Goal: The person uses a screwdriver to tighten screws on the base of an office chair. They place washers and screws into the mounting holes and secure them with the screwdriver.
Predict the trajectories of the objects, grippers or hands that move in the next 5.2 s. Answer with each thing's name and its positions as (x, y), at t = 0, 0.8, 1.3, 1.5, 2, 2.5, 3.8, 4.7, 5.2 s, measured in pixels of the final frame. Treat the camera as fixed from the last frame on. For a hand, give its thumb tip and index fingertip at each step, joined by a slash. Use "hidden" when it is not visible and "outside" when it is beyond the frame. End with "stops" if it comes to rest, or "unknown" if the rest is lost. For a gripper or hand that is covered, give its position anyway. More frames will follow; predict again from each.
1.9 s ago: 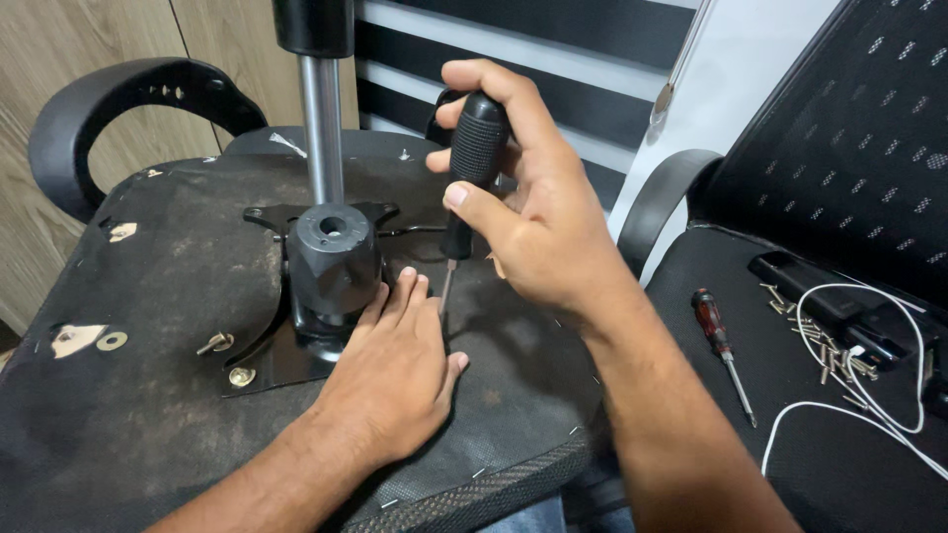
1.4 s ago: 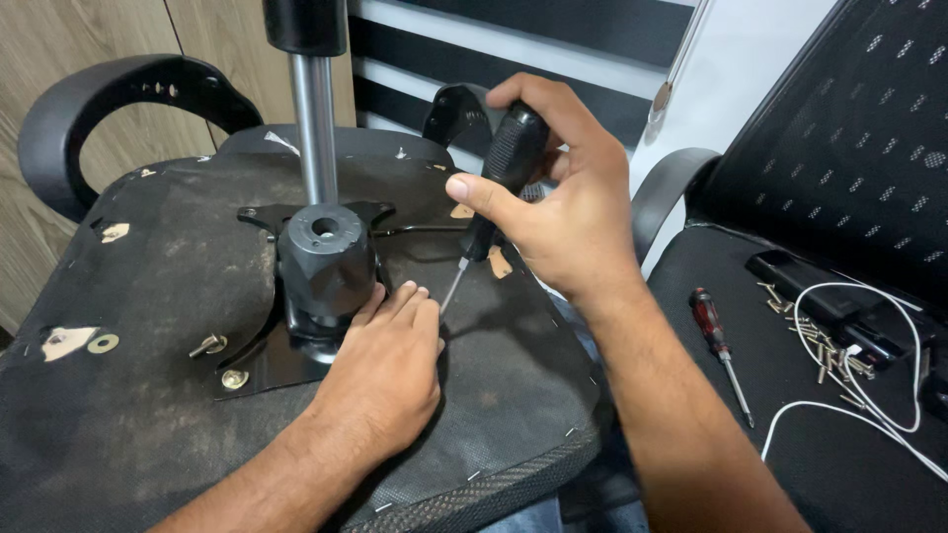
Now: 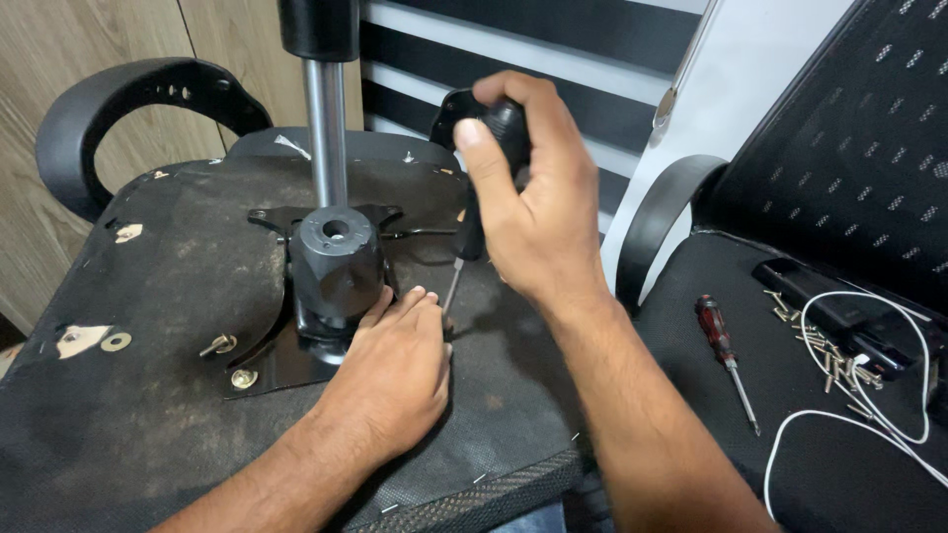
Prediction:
black-handled screwdriver: (474, 222) (466, 219) (473, 219) (468, 221) (476, 221) (476, 223) (489, 226) (464, 222) (451, 216)
left hand: (443, 352)/(434, 316) (435, 357)/(435, 327) (425, 365)/(429, 317) (434, 357)/(430, 315) (439, 346)/(430, 318) (429, 350)/(431, 311) (424, 355)/(429, 314) (437, 353)/(434, 320) (429, 360)/(427, 327)
right hand: (465, 130)/(484, 100) (444, 137)/(457, 81) (447, 153)/(467, 83) (440, 156)/(463, 93) (480, 179)/(484, 81) (466, 179)/(483, 88) (465, 190)/(498, 102) (442, 172)/(463, 98) (432, 170)/(427, 89)

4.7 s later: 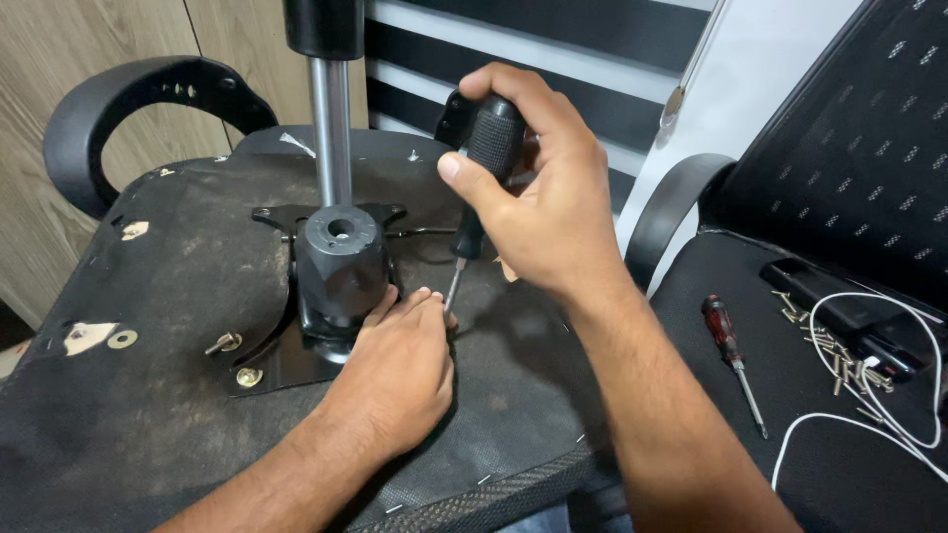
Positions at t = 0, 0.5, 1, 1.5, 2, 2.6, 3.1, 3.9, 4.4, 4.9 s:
left hand: (443, 353)/(440, 320) (434, 360)/(433, 326) (432, 378)/(433, 313) (428, 370)/(429, 317) (422, 363)/(439, 328) (425, 367)/(440, 325) (428, 365)/(435, 324) (424, 368)/(434, 326) (434, 351)/(438, 312) (436, 358)/(435, 313)
right hand: (451, 171)/(473, 96) (440, 169)/(436, 87) (432, 151)/(449, 75) (444, 172)/(442, 92) (436, 172)/(453, 94) (428, 175)/(456, 90) (462, 172)/(459, 79) (459, 180)/(451, 80) (473, 181)/(482, 82) (464, 183)/(481, 89)

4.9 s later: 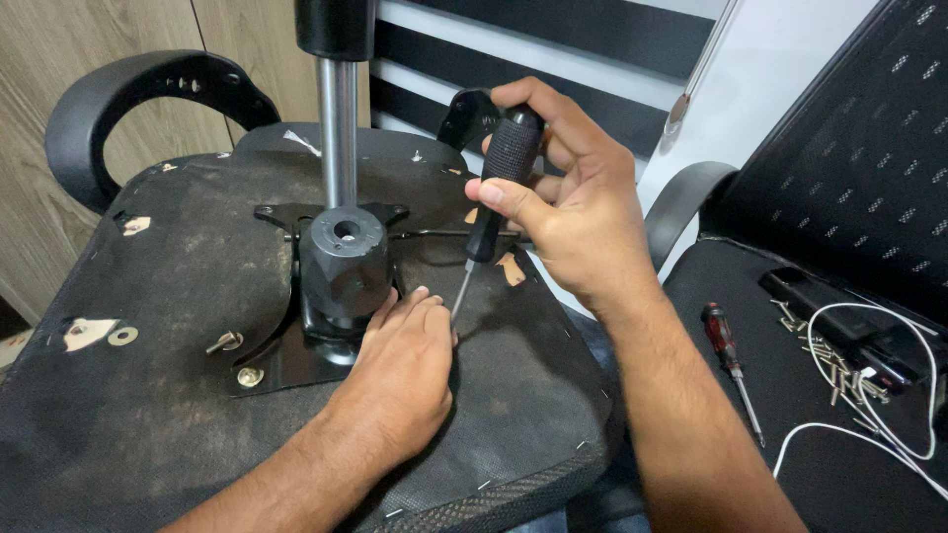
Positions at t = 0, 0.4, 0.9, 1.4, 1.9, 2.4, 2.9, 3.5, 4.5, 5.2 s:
black-handled screwdriver: (487, 227) (497, 229) (498, 230) (504, 233) (508, 231) (520, 235) (679, 253) (766, 330) (745, 353) (745, 353)
left hand: (442, 359)/(441, 315) (436, 371)/(448, 328) (439, 367)/(445, 324) (437, 371)/(448, 334) (442, 360)/(444, 320) (436, 366)/(445, 323) (436, 370)/(443, 343) (223, 340)/(242, 321) (323, 313)/(290, 217) (294, 293)/(296, 227)
right hand: (477, 188)/(498, 94) (486, 179)/(518, 96) (493, 204)/(514, 96) (500, 197)/(536, 107) (521, 203)/(541, 99) (504, 176)/(559, 128) (696, 191)/(738, 172) (750, 334)/(770, 314) (423, 249)/(424, 200) (413, 259)/(406, 223)

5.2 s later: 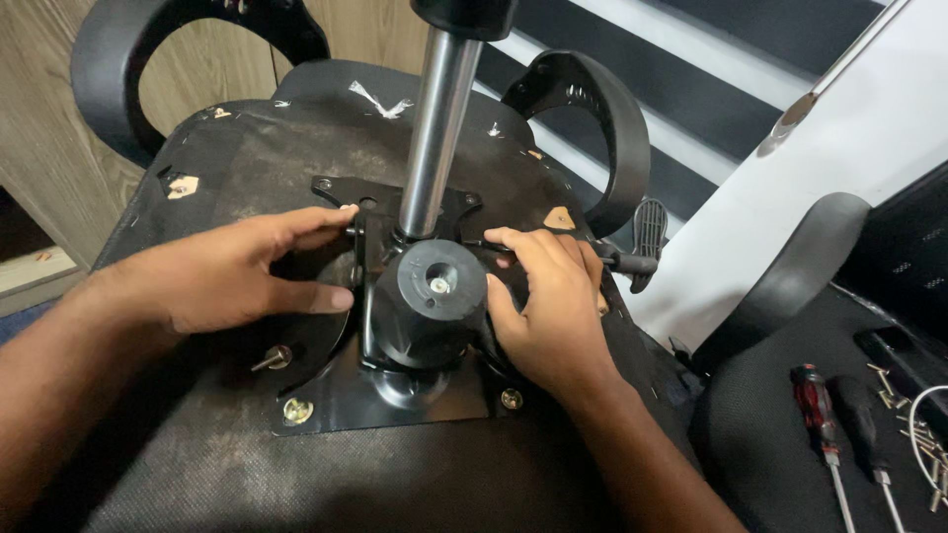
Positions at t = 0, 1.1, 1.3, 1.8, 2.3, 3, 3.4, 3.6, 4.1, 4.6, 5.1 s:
black-handled screwdriver: (872, 450) (872, 450) (872, 450) (872, 450) (872, 450) (872, 450) (872, 450) (872, 450) (866, 459) (892, 395) (865, 192)
brass screw: (268, 361) (262, 354) (261, 353) (253, 336) (276, 342) (271, 355) (270, 352) (256, 309) (223, 265) (265, 254) (276, 200)
metal washer: (279, 357) (272, 360) (269, 357) (276, 361) (299, 373) (296, 365) (292, 359) (277, 312) (240, 265) (259, 222) (275, 187)
left hand: (345, 303)/(351, 214) (264, 377)/(278, 351) (260, 372)/(260, 352) (251, 354)/(265, 324) (282, 364)/(294, 344) (273, 367)/(274, 343) (270, 364)/(267, 338) (257, 330)/(254, 300) (231, 275)/(224, 249) (245, 246)/(261, 231) (263, 176)/(266, 176)
right hand: (489, 282)/(489, 238) (457, 418)/(476, 423) (374, 466)/(378, 469) (283, 385)/(290, 300) (302, 391)/(303, 341) (304, 379)/(310, 337) (310, 386)/(309, 344) (464, 434)/(439, 417) (849, 400)/(884, 374) (871, 405)/(882, 368) (850, 162)/(896, 72)

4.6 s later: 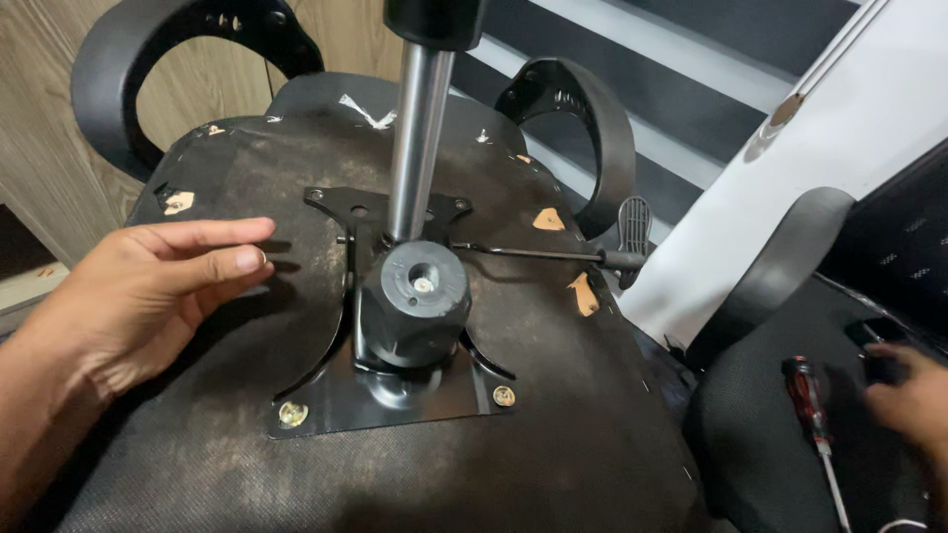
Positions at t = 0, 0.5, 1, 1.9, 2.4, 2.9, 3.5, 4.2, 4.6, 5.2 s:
black-handled screwdriver: (889, 378) (840, 176) (487, 88) (382, 47) (339, 32) (317, 29) (300, 35) (306, 30) (306, 31) (305, 21)
brass screw: (262, 259) (272, 207) (280, 162) (317, 182) stops
metal washer: (256, 229) (270, 195) (282, 165) (319, 185) (321, 188) (321, 190) (321, 188) hidden hidden hidden
left hand: (242, 252)/(258, 237) (258, 184)/(262, 184) (273, 165)/(285, 154) (310, 186)/(316, 167) (314, 186)/(318, 172) (319, 186)/(320, 173) stops
right hand: (868, 388)/(877, 351) (825, 148)/(863, 59) (490, 50)/outside (390, 28)/(402, 23) (332, 24)/outside (299, 23)/outside (276, 13)/outside outside outside (277, 5)/outside

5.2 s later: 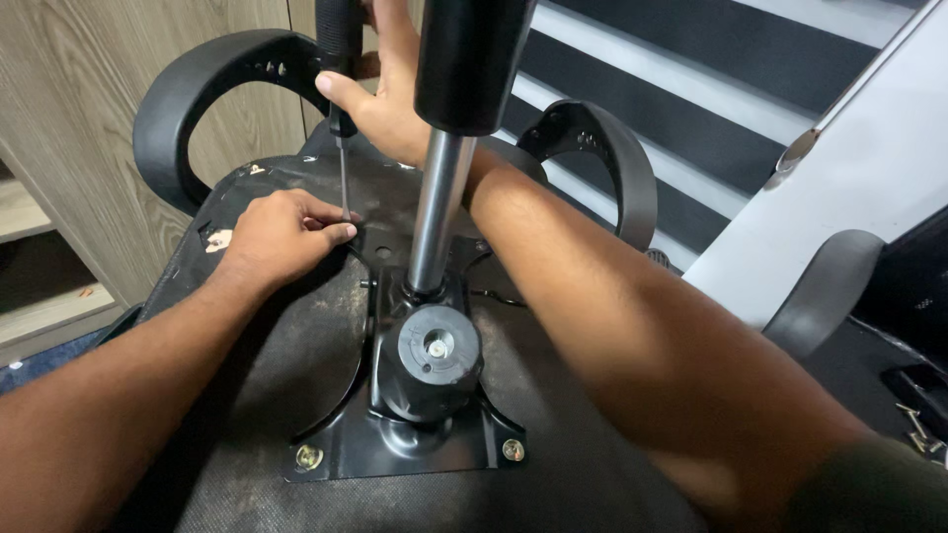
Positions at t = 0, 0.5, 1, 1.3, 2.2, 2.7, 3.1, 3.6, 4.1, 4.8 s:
right hand: (317, 75)/outside (321, 47)/outside (314, 49)/outside (304, 59)/(329, 5) (321, 18)/(326, 1) (341, 21)/(346, 22) (326, 42)/(342, 24) (317, 62)/(341, 23) (319, 57)/(348, 23) (305, 80)/(339, 20)

